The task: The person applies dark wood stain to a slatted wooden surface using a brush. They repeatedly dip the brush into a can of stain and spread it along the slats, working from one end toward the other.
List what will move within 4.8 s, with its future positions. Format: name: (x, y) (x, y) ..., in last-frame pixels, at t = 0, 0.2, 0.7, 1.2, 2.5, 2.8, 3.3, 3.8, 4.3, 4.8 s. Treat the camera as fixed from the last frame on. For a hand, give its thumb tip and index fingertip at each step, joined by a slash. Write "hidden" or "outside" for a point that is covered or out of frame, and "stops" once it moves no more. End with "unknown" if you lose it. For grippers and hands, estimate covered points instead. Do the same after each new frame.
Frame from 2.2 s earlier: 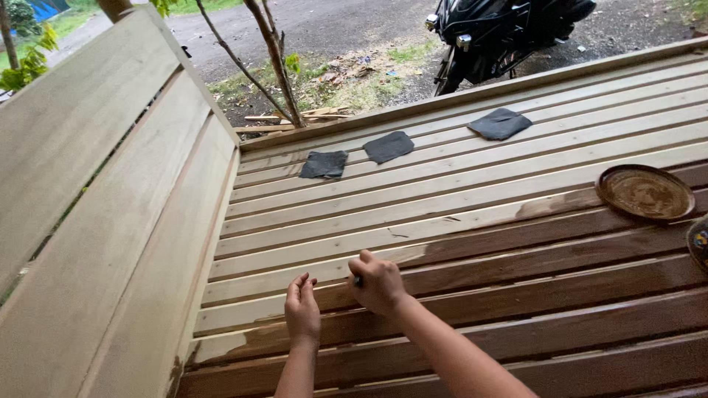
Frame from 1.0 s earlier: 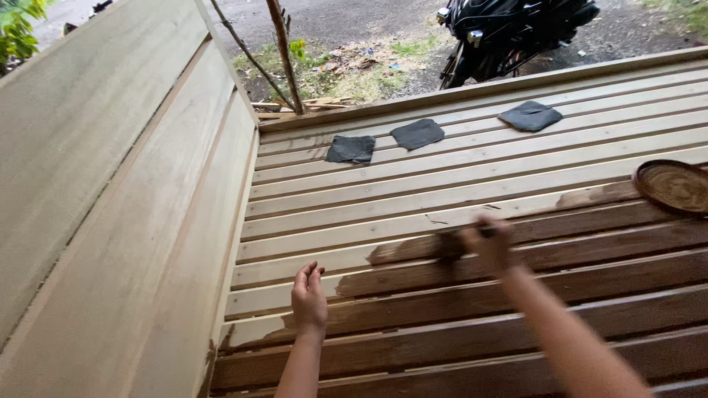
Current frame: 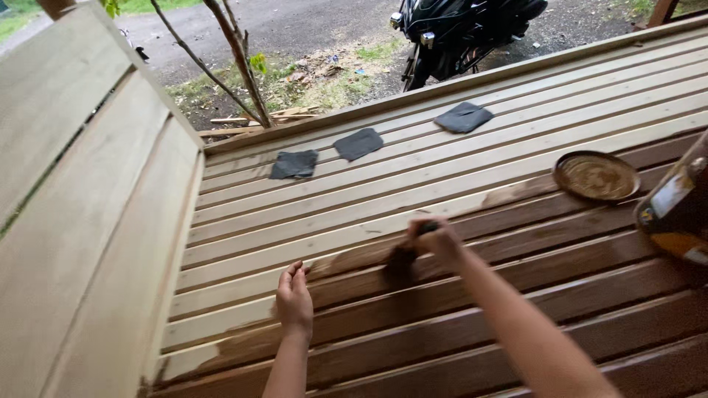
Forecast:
paintbrush with orange and black handle: (410, 248) (497, 224) (490, 233) (466, 228) (502, 228) (360, 269) (389, 248) (340, 266) (323, 271) (312, 277)
left hand: (297, 270)/(302, 263) (336, 259)/(341, 253) (350, 263)/(352, 258) (344, 259)/(346, 253) (323, 278)/(327, 271) (264, 303)/(271, 295) (245, 305)/(254, 297) (228, 311)/(237, 301) (210, 314)/(219, 305) (204, 319)/(214, 310)
right hand: (422, 244)/(417, 241) (515, 219)/(503, 215) (464, 240)/(462, 245) (465, 194)/(469, 213) (445, 229)/(450, 237) (309, 265)/(315, 275) (401, 204)/(404, 226) (288, 258)/(289, 264) (334, 222)/(332, 243) (279, 245)/(288, 263)

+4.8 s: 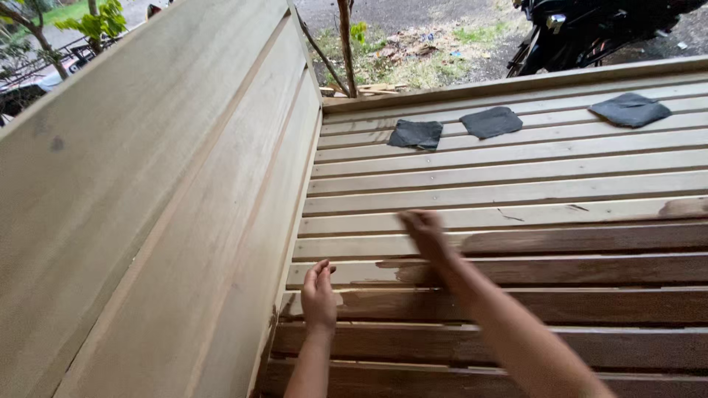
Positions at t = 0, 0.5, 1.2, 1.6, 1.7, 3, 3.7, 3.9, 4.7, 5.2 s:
paintbrush with orange and black handle: (429, 252) (441, 242) (384, 260) (464, 256) (539, 255) (705, 251) (398, 287) (535, 283) (378, 292) (489, 255)
left hand: (323, 268)/(327, 261) (333, 267)/(337, 260) (319, 279)/(326, 271) (342, 269)/(348, 262) (359, 259)/(364, 253) (372, 265)/(376, 259) (303, 300)/(309, 289) (319, 296)/(327, 288) (280, 320)/(282, 309) (271, 344)/(274, 333)
right hand: (401, 212)/(405, 232) (459, 196)/(450, 220) (360, 260)/(372, 269) (479, 235)/(478, 239) (552, 228)/(567, 238) (694, 224)/outside (396, 268)/(397, 263) (551, 251)/(557, 255) (371, 283)/(381, 284) (510, 242)/(509, 245)

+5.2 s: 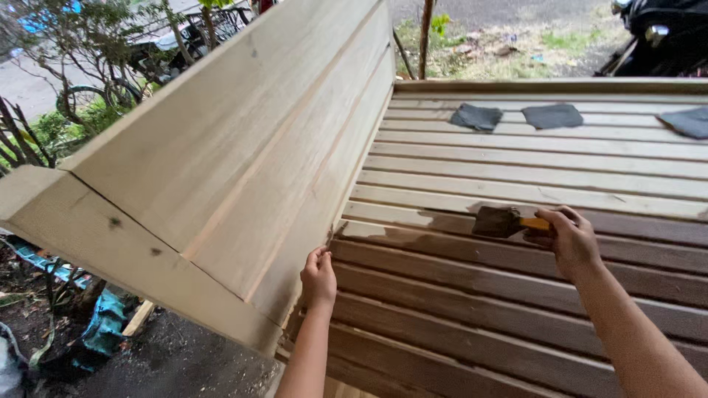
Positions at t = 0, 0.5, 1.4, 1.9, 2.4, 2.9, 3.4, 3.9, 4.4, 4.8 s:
paintbrush with orange and black handle: (520, 222) (376, 232) (378, 226) (506, 240) (369, 226) (379, 202) (385, 202) (357, 257) (377, 198) (358, 244)
left hand: (324, 254)/(326, 249) (325, 239)/(327, 230) (331, 229)/(335, 222) (333, 223)/(338, 217) (329, 226)/(332, 217) (330, 225)/(333, 215) (326, 231)/(328, 221) (313, 233)/(317, 224) (305, 236)/(313, 229) (303, 234)/(308, 230)
right hand: (541, 213)/(540, 217) (389, 223)/(388, 225) (395, 217)/(392, 220) (528, 222)/(529, 229) (382, 216)/(382, 221) (390, 196)/(386, 201) (394, 198)/(392, 203) (371, 253)/(369, 253) (388, 188)/(386, 190) (363, 240)/(358, 240)

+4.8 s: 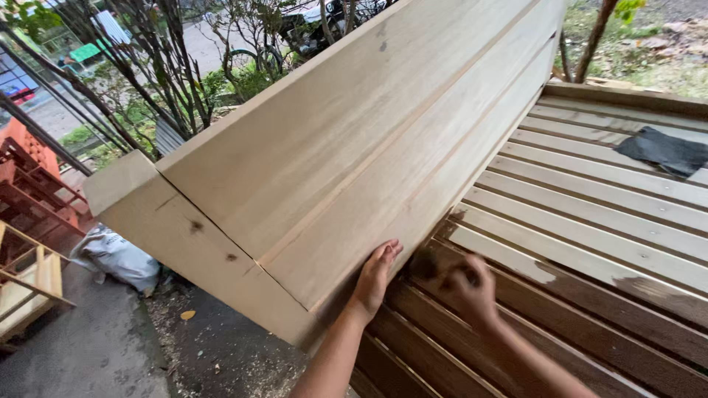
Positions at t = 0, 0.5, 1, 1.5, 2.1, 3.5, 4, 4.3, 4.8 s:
paintbrush with orange and black handle: (445, 271) (491, 223) (423, 299) (450, 283) (438, 328) outside (433, 364) outside (451, 314)
left hand: (387, 247)/(393, 240) (389, 249)/(395, 241) (379, 249)/(386, 243) (362, 270)/(375, 261) (382, 267)/(394, 258) (407, 283)/(421, 273) (407, 277)/(421, 269) (428, 277)/(443, 269) (417, 264)/(429, 255)
right hand: (451, 268)/(446, 266) (500, 226)/(496, 226) (433, 302)/(439, 288) (475, 272)/(473, 271) (457, 317)/(456, 322) outside (452, 352)/(451, 354) outside (466, 308)/(469, 310)

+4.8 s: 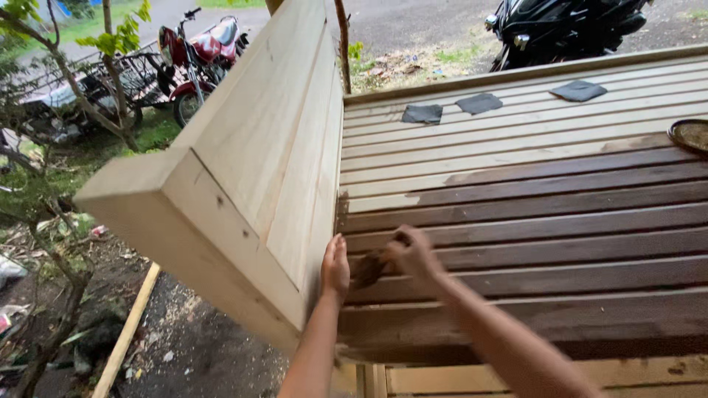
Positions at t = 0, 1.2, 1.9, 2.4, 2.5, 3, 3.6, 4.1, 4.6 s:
paintbrush with orange and black handle: (382, 258) (435, 228) (357, 201) (391, 210) (367, 212) (372, 220) (364, 211) (355, 202) (352, 198)
left hand: (340, 239)/(341, 232) (339, 221)/(339, 219) (334, 216)/(335, 210) (332, 213)/(334, 211) (330, 211)/(334, 208) (330, 213)/(337, 210) (332, 210)/(335, 206) stops
right hand: (388, 247)/(390, 247) (443, 210)/(442, 215) (362, 194)/(364, 195) (402, 210)/(401, 209) (379, 216)/(375, 209) (391, 223)/(385, 219) (372, 213)/(373, 210) (360, 198)/(361, 198) (357, 195)/(358, 192)

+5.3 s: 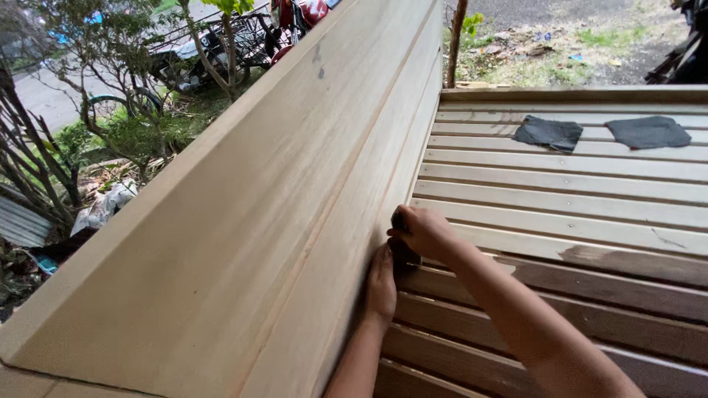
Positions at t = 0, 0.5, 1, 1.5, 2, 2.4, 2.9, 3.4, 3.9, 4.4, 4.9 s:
paintbrush with orange and black handle: (402, 239) (408, 242) (416, 232) (455, 248) (569, 270) (558, 240) (436, 235) (597, 248) (456, 236) (541, 234) (473, 245)
left hand: (385, 253)/(387, 241) (380, 253)/(386, 243) (381, 250)/(387, 240) (381, 245)/(385, 237) (404, 252)/(402, 243) (389, 253)/(389, 245) (387, 254)/(390, 246) (399, 242)/(406, 232) (396, 244)/(404, 236) (399, 239)/(408, 231) (397, 245)/(405, 239)
right hand: (391, 233)/(402, 219) (400, 238)/(405, 221) (406, 232)/(416, 216) (446, 242)/(456, 228) (561, 260)/(574, 247) (545, 229)/(561, 220) (438, 215)/(453, 210) (588, 214)/(606, 208) (463, 218)/(477, 216) (536, 221)/(541, 216) (471, 233)/(482, 235)

